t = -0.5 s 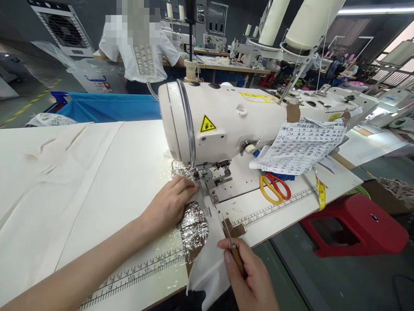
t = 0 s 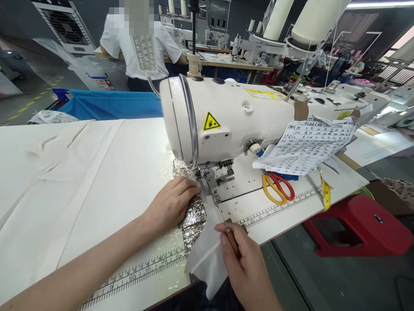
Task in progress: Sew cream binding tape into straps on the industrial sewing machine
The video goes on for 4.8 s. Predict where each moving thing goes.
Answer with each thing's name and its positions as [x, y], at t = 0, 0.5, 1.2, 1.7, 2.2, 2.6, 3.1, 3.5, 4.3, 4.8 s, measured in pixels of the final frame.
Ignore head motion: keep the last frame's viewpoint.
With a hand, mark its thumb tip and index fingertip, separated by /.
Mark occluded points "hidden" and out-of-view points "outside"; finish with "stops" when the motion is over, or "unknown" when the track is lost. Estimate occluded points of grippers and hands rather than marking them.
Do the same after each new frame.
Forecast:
wooden-handled awl: [228, 230] [220, 217] [204, 231] [217, 211] [210, 200] [208, 199] [207, 196] [206, 195] [226, 260] [223, 248]
cream fabric piece: [208, 242] [203, 233] [193, 234] [197, 217] [193, 208] [192, 207] [192, 209] [191, 207] [206, 245] [208, 242]
left hand: [190, 192]/[201, 190] [192, 195]/[202, 192] [192, 193]/[199, 184] [195, 180]/[195, 184] [195, 180]/[194, 183] [194, 181]/[193, 184] [193, 181]/[193, 182] [194, 181]/[191, 185] [196, 200]/[203, 188] [198, 204]/[203, 187]
right hand: [225, 236]/[214, 230] [220, 224]/[211, 218] [207, 237]/[193, 226] [219, 221]/[212, 209] [214, 207]/[208, 198] [212, 206]/[206, 198] [211, 207]/[207, 198] [210, 206]/[207, 196] [234, 271]/[220, 251] [234, 257]/[219, 240]

